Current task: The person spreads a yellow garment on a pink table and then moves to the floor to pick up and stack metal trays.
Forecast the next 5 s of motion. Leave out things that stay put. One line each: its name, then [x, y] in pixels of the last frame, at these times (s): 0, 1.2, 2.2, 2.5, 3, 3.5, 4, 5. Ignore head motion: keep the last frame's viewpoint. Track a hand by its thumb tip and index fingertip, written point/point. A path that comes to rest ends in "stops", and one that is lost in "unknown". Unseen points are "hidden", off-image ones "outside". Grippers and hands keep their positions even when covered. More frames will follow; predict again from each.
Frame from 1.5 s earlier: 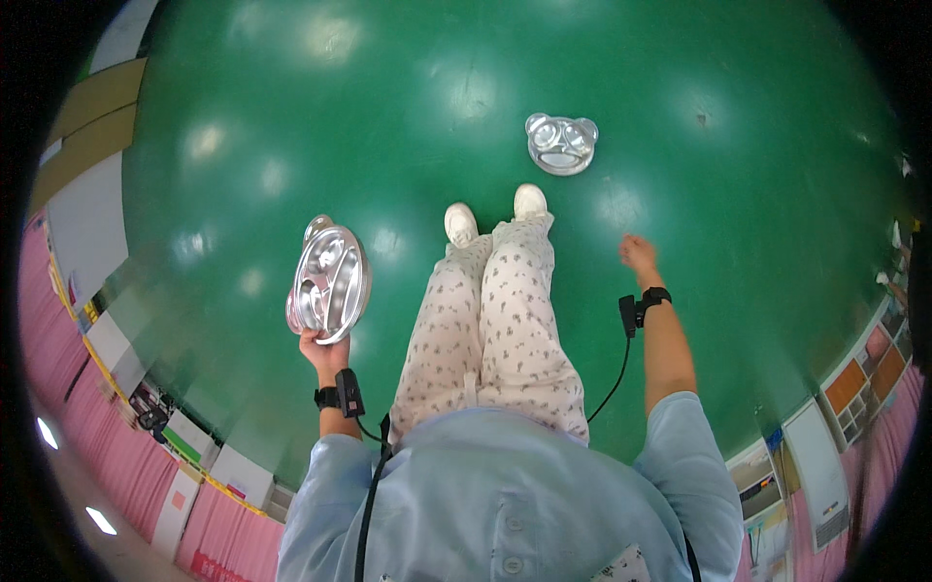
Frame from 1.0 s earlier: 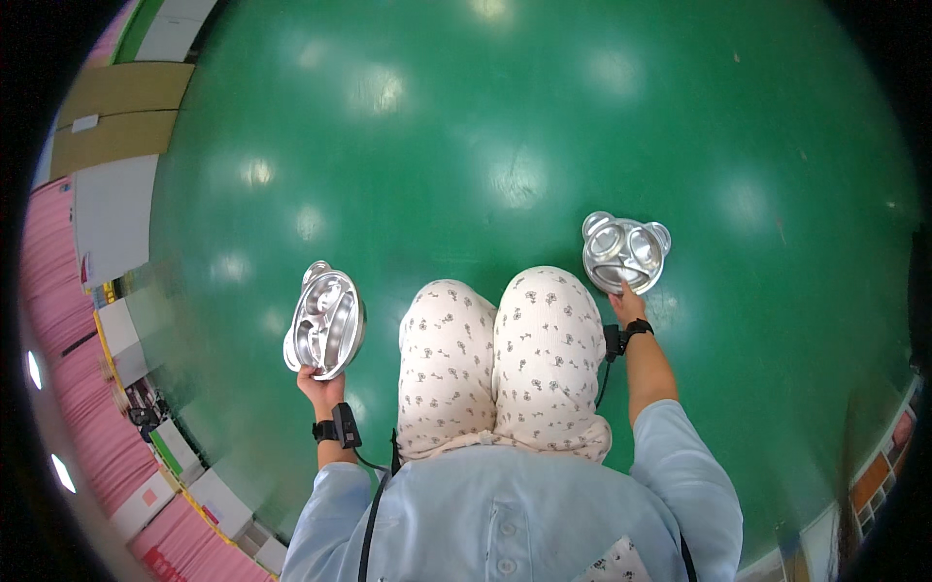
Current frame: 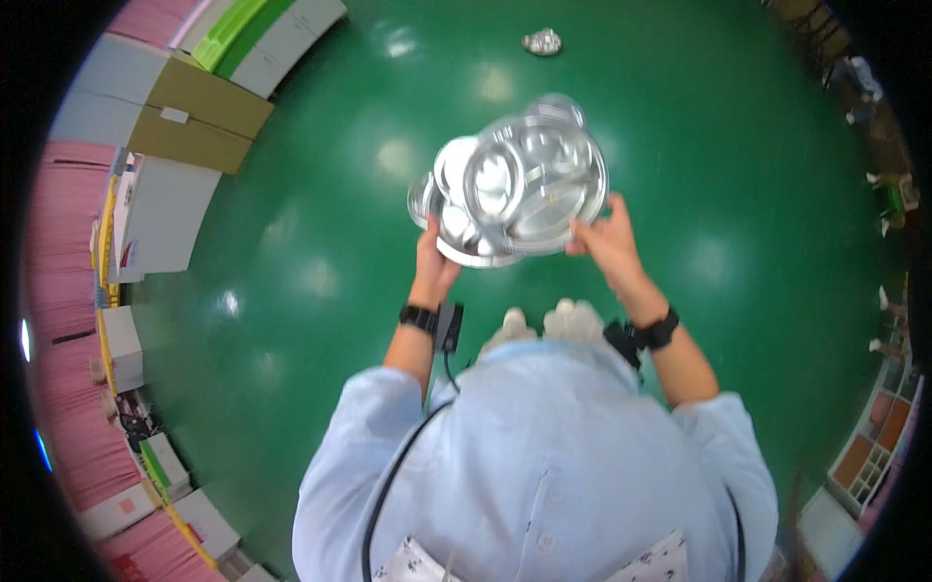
bear-shaped metal tray: [536, 183] [534, 161] [488, 145] [468, 161] [446, 195] [451, 171] [513, 79] hidden
bear-shaped metal tray: [543, 44] [543, 44] [543, 44] [543, 44] [543, 44] [594, 24] outside [594, 5]
left hand: [429, 213]/[454, 201] [480, 175]/[492, 165] [470, 175]/[462, 162] [450, 196]/[444, 184] [433, 233]/[424, 225] [442, 196]/[434, 191] [479, 76]/[491, 72] [532, 30]/[545, 23]
right hand: [573, 214]/[592, 193] [593, 151]/[584, 151] [677, 130]/[676, 132] [668, 139]/[667, 141] [609, 170]/[615, 172] [617, 131]/[627, 121] [599, 39]/[599, 19] [617, 19]/[606, 19]

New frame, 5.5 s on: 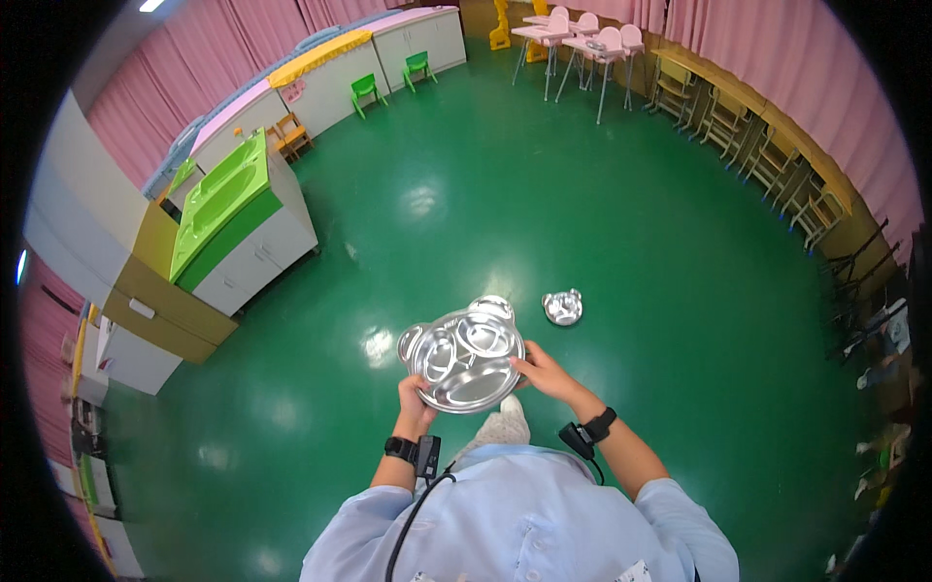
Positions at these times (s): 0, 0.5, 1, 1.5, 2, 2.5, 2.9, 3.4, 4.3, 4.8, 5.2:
bear-shaped metal tray: [466, 359] [457, 291] [427, 279] [431, 320] [442, 313] [466, 197] [492, 155] [524, 148] [607, 50] hidden hidden
bear-shaped metal tray: [562, 307] [562, 307] [562, 307] [562, 307] [571, 299] [505, 156] [617, 119] [790, 110] [621, 44] [628, 40] [610, 40]
left hand: [424, 387]/[435, 373] [417, 334]/[423, 316] [409, 311]/[409, 299] [421, 332]/[419, 322] [429, 329]/[426, 324] [450, 232]/[460, 226] [462, 204]/[476, 197] [494, 181]/[497, 175] [586, 72]/[594, 76] [604, 70]/[608, 74] [587, 57]/[594, 64]
right hand: [524, 361]/[523, 350] [675, 314]/[672, 317] [634, 321]/[636, 321] [586, 355]/[599, 357] [583, 332]/[585, 331] [533, 199]/[540, 193] [686, 198]/[693, 190] [802, 163]/[811, 169] [636, 74]/[639, 71] [640, 65]/[646, 63] [621, 53]/[624, 54]

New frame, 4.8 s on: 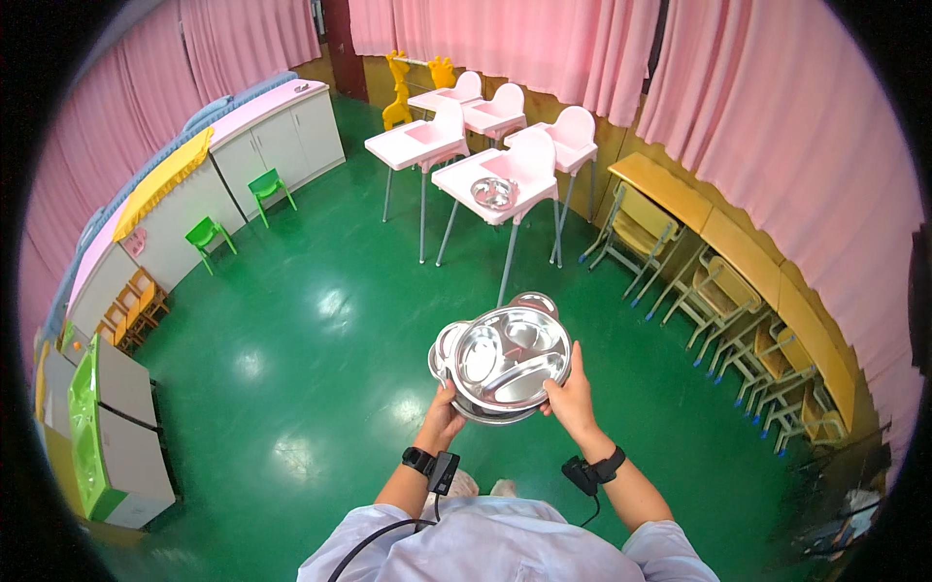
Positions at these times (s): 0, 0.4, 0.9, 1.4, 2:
bear-shaped metal tray: [510, 358] [485, 257] [466, 207] [397, 214] [349, 172]
bear-shaped metal tray: [494, 194] [494, 194] [494, 194] [502, 218] [395, 131]
left hand: [444, 382]/[461, 371] [429, 289]/[454, 288] [435, 236]/[440, 232] [381, 251]/[379, 245] [325, 186]/[336, 185]
right hand: [548, 386]/[576, 349] [523, 265]/[534, 254] [502, 217]/[499, 217] [522, 237]/[523, 234] [410, 124]/[410, 123]

